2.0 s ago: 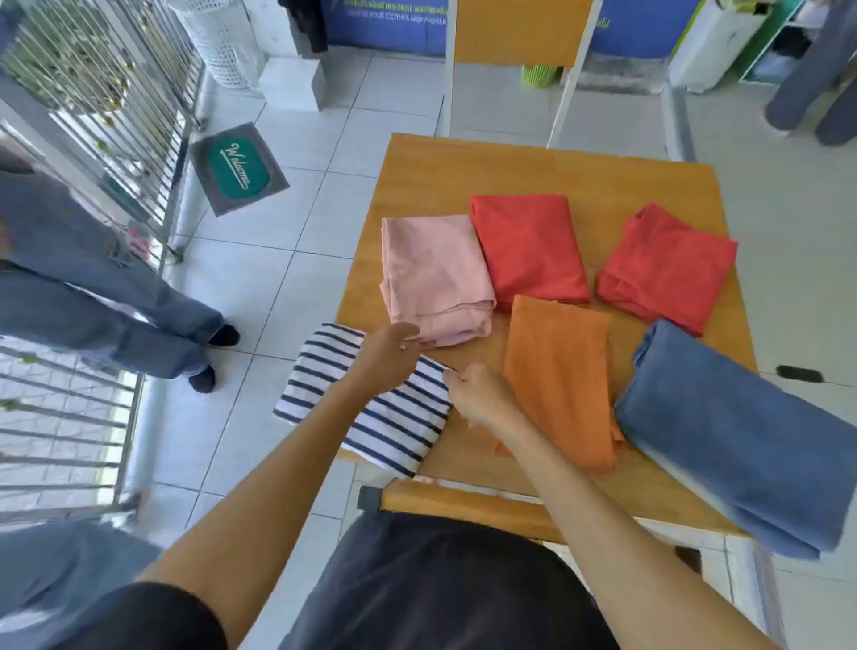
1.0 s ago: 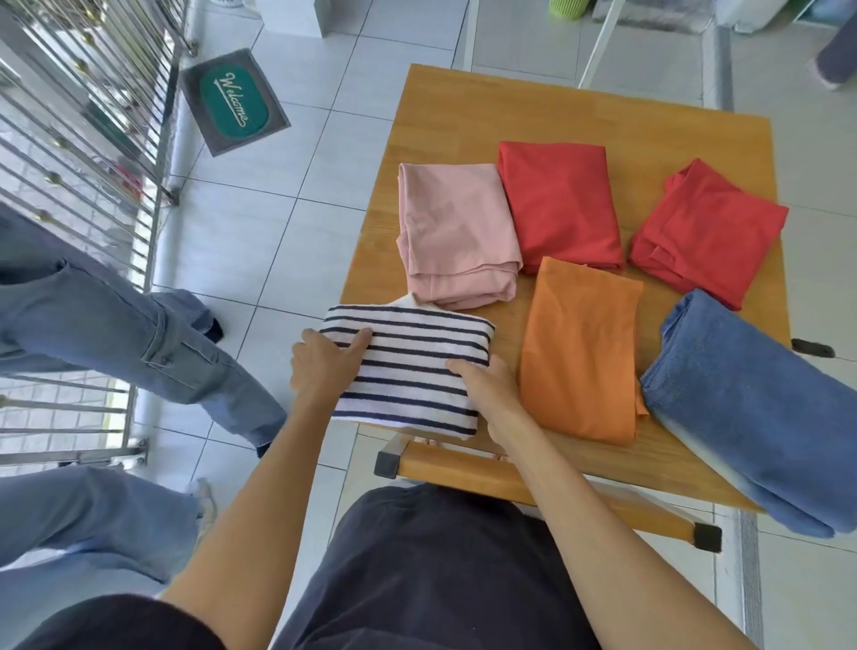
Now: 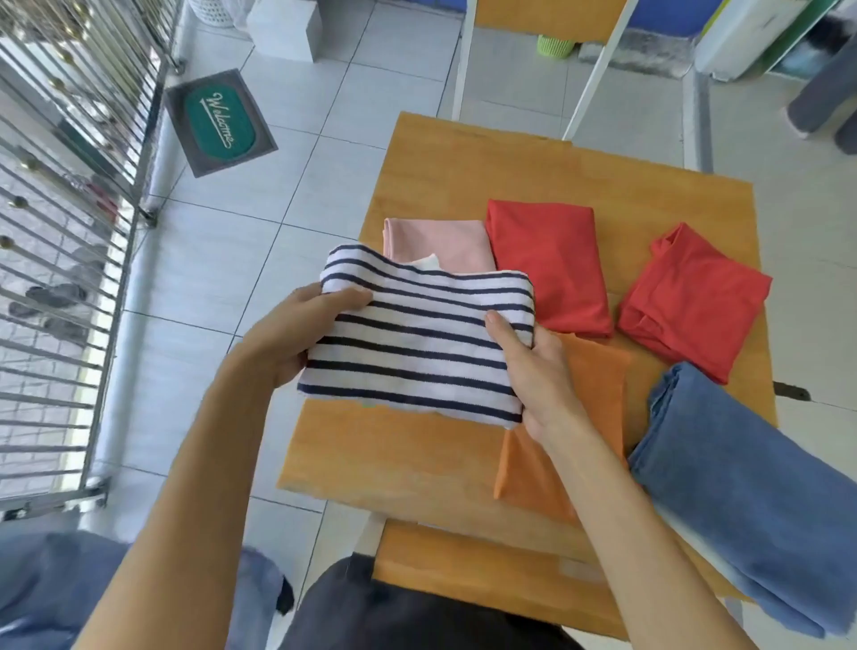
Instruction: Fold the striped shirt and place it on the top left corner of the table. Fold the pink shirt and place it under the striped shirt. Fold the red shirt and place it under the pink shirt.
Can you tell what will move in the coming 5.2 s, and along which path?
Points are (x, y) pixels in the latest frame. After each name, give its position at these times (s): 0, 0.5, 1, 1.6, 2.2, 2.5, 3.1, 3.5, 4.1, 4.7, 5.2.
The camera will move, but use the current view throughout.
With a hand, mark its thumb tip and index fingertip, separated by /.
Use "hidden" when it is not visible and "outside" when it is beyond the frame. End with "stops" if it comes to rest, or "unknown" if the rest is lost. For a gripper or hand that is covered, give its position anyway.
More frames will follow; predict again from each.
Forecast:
navy and white striped shirt: (422, 338) (447, 168) (459, 163) (458, 145) stops
pink shirt: (438, 244) (438, 244) (438, 244) (438, 244) (483, 217) (462, 272) (425, 277) (448, 213) (448, 213) (441, 211) (441, 211)
red shirt: (552, 265) (552, 265) (552, 265) (552, 265) (552, 265) (552, 265) (552, 265) (552, 265) (552, 265) (552, 265) (587, 253)
left hand: (369, 298)/(371, 298) (387, 94)/(376, 90) (425, 139)/(416, 143) (407, 117)/(395, 116) (439, 228)/(428, 224) (396, 263)/(377, 260) (351, 265)/(337, 298) (389, 195)/(376, 216) (390, 190)/(378, 204) (400, 198)/(375, 183) (560, 210)/(569, 198)
right hand: (487, 312)/(481, 314) (542, 126)/(523, 133) (507, 140)/(508, 136) (505, 134)/(511, 146) (520, 274)/(519, 269) (491, 337)/(505, 358) (446, 286)/(464, 279) (483, 220)/(496, 231) (486, 208)/(498, 223) (551, 229)/(552, 228) (586, 322)/(582, 330)

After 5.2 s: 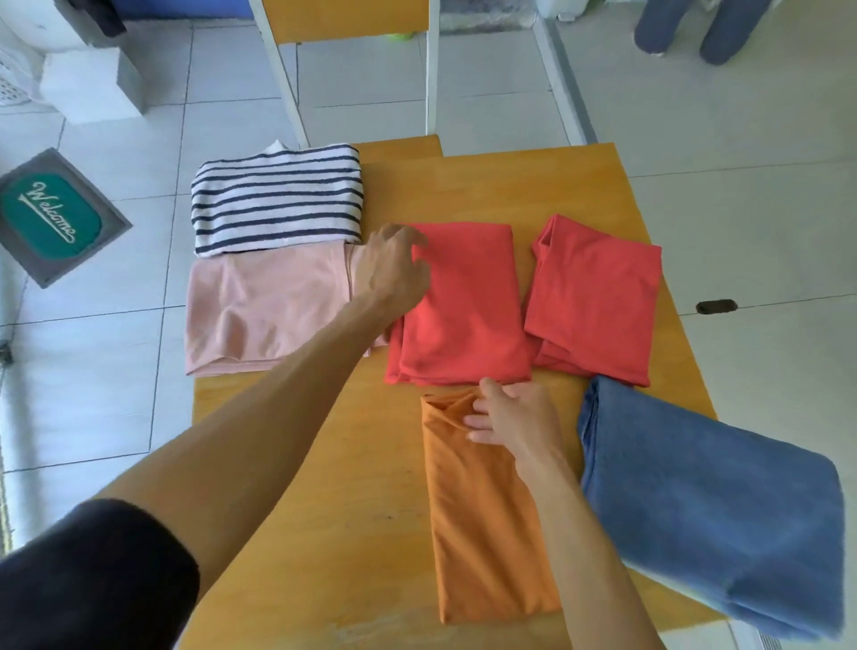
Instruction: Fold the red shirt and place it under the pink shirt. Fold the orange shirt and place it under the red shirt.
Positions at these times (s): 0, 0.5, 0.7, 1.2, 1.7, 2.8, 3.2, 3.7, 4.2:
red shirt: (459, 303) (455, 306) (453, 312) (452, 310) (283, 450) (285, 438) (286, 441) (277, 451) (277, 451)
left hand: (413, 261)/(422, 241) (455, 235)/(421, 237) (443, 239)/(408, 259) (423, 232)/(387, 256) (187, 417)/(204, 422) (193, 417)/(209, 433) (198, 443)/(206, 456) (298, 435)/(278, 401) (490, 420)/(484, 387)
right hand: (484, 380)/(483, 389) (480, 344)/(490, 366) (478, 332)/(486, 356) (528, 320)/(538, 314) (353, 395)/(369, 410) (359, 391)/(374, 394) (370, 413)/(380, 400) (433, 479)/(441, 464) (530, 569)/(537, 587)

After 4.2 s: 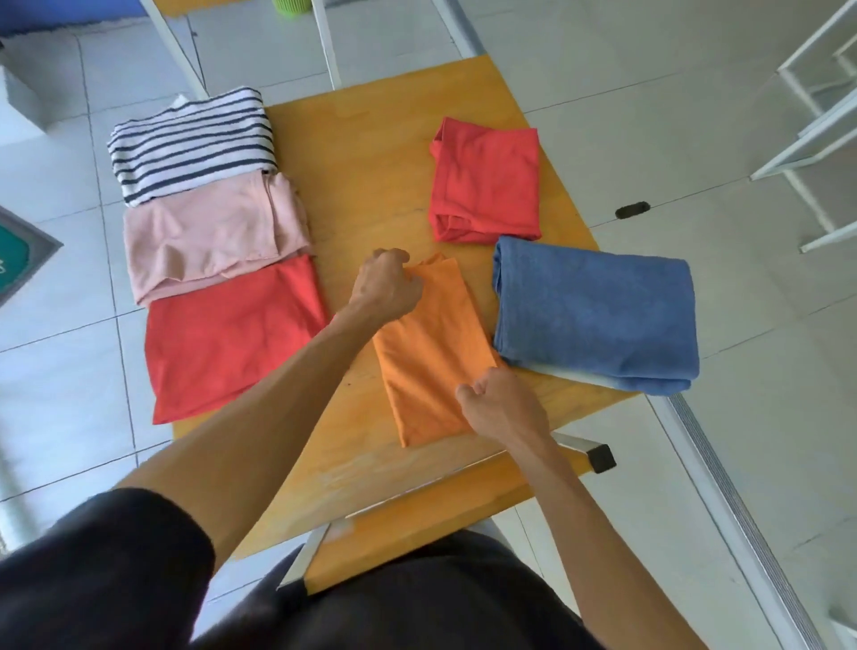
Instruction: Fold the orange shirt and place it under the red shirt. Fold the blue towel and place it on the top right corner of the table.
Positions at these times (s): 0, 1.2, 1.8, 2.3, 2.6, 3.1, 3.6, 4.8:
orange shirt: (434, 351) (345, 402) (287, 447) (289, 448) (289, 447) (273, 449) stops
blue towel: (596, 315) (596, 315) (596, 315) (596, 315) (596, 315) (596, 315) (596, 315) (545, 333)
left hand: (410, 277)/(404, 260) (256, 372)/(257, 406) (179, 452)/(189, 476) (181, 450)/(184, 475) (184, 452)/(166, 454) (304, 380)/(293, 350) (482, 330)/(473, 303) (490, 303)/(471, 335)
right hand: (463, 381)/(473, 397) (400, 364)/(422, 367) (334, 397)/(353, 398) (333, 399)/(357, 412) (333, 402)/(362, 419) (375, 361)/(375, 370) (600, 292)/(594, 291) (608, 296)/(602, 314)

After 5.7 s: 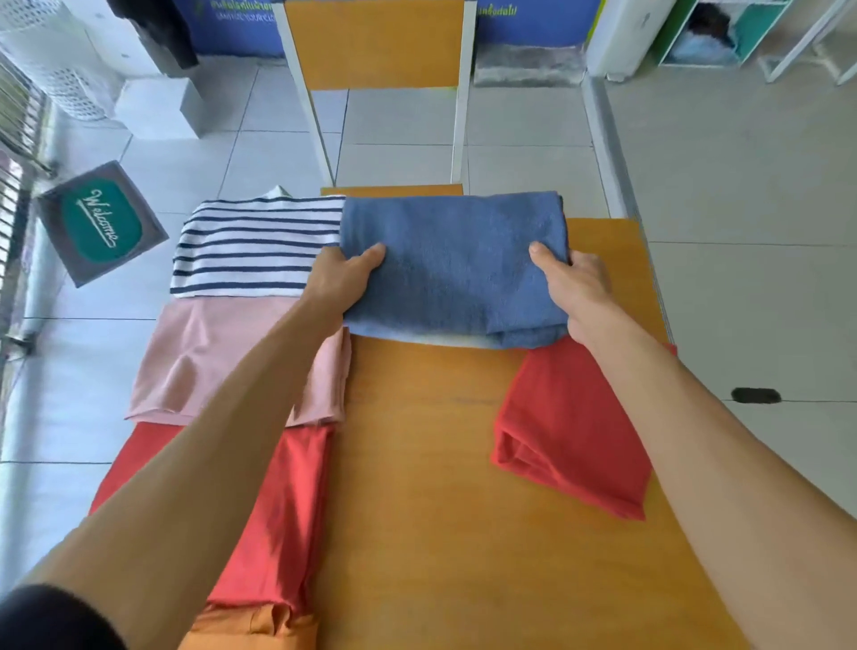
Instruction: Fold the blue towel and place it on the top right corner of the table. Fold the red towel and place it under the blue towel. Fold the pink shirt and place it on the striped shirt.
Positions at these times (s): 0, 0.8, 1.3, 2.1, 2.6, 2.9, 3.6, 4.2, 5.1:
pink shirt: (228, 359) (228, 359) (228, 359) (228, 359) (228, 359) (228, 359) (228, 359) (228, 359) (252, 355)
blue towel: (454, 268) (443, 254) stops
small red towel: (576, 426) (576, 426) (591, 402) (483, 468) (479, 460) (450, 387) stops
left hand: (382, 243)/(369, 264) (386, 274)/(359, 259) (549, 381)/(509, 399) (438, 448)/(369, 399) (433, 420)/(392, 431) (400, 356)/(360, 350) (385, 394)/(347, 357) (284, 468)/(249, 419) (162, 338)/(157, 343)
right hand: (530, 243)/(527, 261) (527, 278)/(546, 266) (616, 410)/(657, 427) (523, 433)/(506, 407) (523, 433)/(547, 453) (493, 356)/(522, 368) (502, 373)/(541, 365) (370, 428)/(376, 414) (326, 373)/(322, 376)

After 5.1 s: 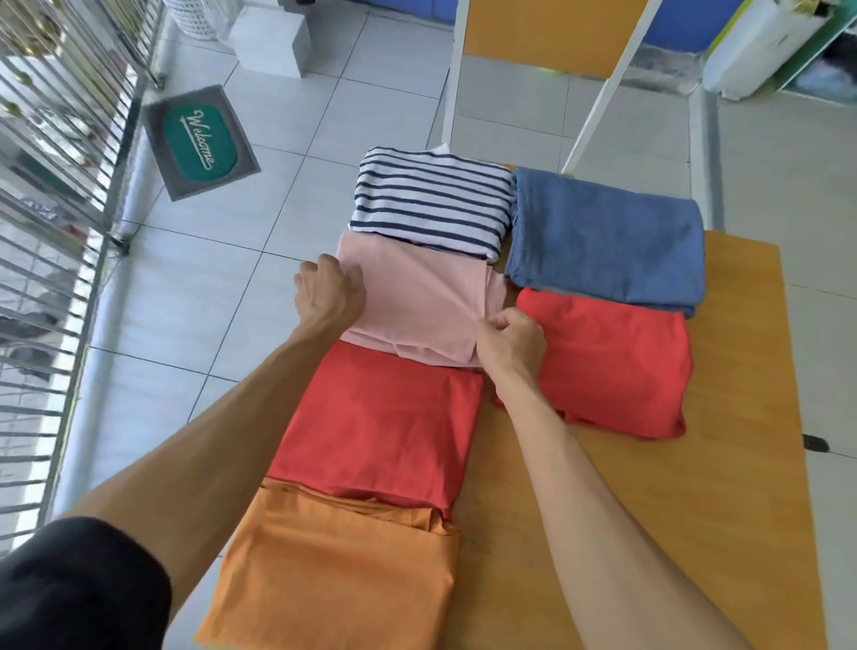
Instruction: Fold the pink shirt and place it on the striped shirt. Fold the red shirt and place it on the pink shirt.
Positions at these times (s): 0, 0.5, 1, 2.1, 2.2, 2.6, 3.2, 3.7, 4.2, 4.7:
pink shirt: (418, 298) (410, 297) (417, 260) (434, 176) (436, 174) (431, 193) stops
red shirt: (382, 426) (382, 426) (382, 426) (382, 426) (382, 426) (382, 426) (383, 427) (410, 338) (443, 157) (438, 182)
left hand: (347, 266)/(333, 269) (342, 260)/(327, 291) (341, 219)/(322, 260) (375, 158)/(360, 184) (369, 155)/(360, 185) (336, 240)/(335, 249) (322, 355)/(310, 396) (324, 261)/(331, 306) (361, 83)/(361, 124) (368, 133)/(370, 162)
right hand: (486, 327)/(480, 330) (469, 282)/(500, 310) (494, 249)/(501, 270) (500, 172)/(512, 176) (502, 172)/(510, 182) (503, 266)/(504, 258) (444, 402)/(453, 442) (490, 310)/(478, 313) (529, 116)/(521, 128) (510, 146)/(509, 164)

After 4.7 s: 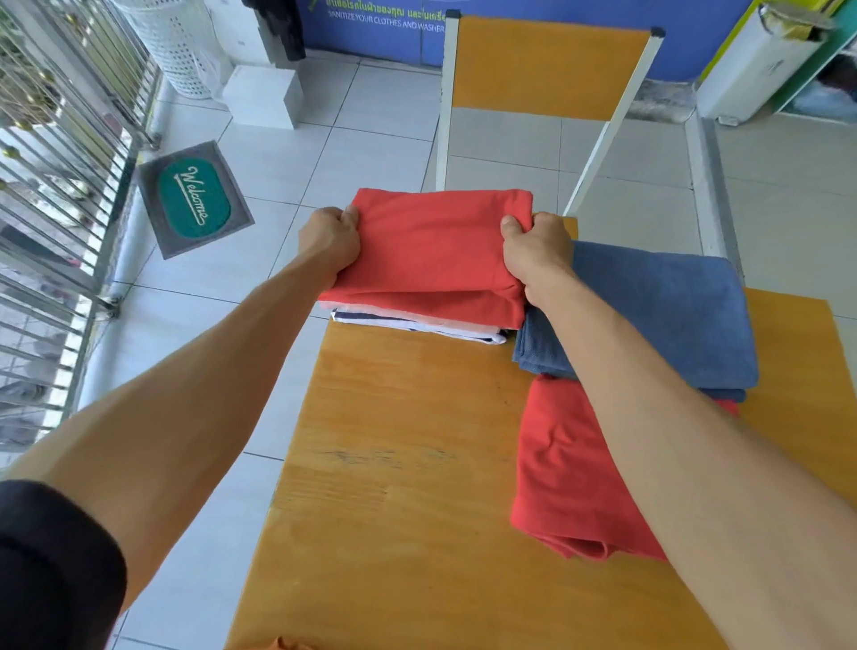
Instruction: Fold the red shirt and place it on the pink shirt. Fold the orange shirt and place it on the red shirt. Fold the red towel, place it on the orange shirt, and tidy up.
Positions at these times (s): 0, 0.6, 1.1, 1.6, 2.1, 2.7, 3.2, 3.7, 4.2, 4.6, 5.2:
red shirt: (431, 256) (431, 255) (424, 296) stops
orange shirt: (281, 645) (281, 645) (281, 645) outside outside outside (425, 413) (429, 195) (427, 231) (426, 241) (423, 234)
left hand: (349, 206)/(354, 237) (339, 207)/(335, 227) (324, 347)/(322, 349) outside/(251, 623) outside (305, 600)/(297, 631) (298, 342)/(286, 368) (323, 132)/(315, 152) (346, 172)/(339, 194) (347, 189)/(339, 218) (315, 302)/(329, 321)
right hand: (511, 213)/(512, 231) (518, 224)/(523, 249) (510, 338)/(517, 348) outside outside (513, 607)/(527, 629) (551, 374)/(566, 397) (540, 141)/(546, 162) (526, 191)/(539, 202) (521, 206)/(535, 218) (564, 316)/(563, 321)

